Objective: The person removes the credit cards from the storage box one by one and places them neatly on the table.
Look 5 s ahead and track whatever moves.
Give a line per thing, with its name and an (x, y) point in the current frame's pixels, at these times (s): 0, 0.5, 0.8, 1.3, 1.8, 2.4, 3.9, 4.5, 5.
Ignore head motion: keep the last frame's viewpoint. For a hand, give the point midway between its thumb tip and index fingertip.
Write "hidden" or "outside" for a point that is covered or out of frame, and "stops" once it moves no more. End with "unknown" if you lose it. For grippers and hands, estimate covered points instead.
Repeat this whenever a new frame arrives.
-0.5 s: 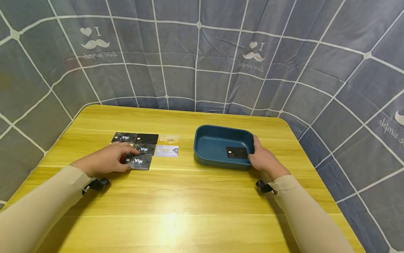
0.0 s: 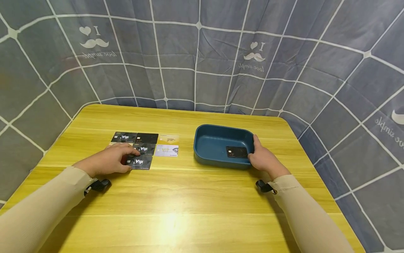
left hand: (133, 163) (134, 163) (134, 163) (136, 161) (164, 139) (218, 129) (237, 135) (232, 148) (232, 151)

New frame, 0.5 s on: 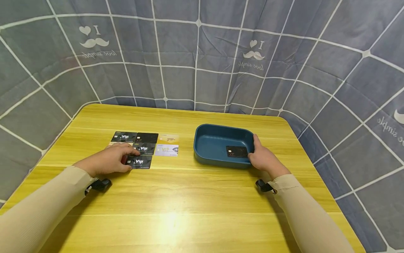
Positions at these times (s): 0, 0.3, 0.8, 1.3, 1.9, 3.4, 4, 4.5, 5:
left hand: (133, 163) (134, 163) (135, 161) (164, 139) (218, 128) (237, 134) (232, 148) (232, 150) (231, 151)

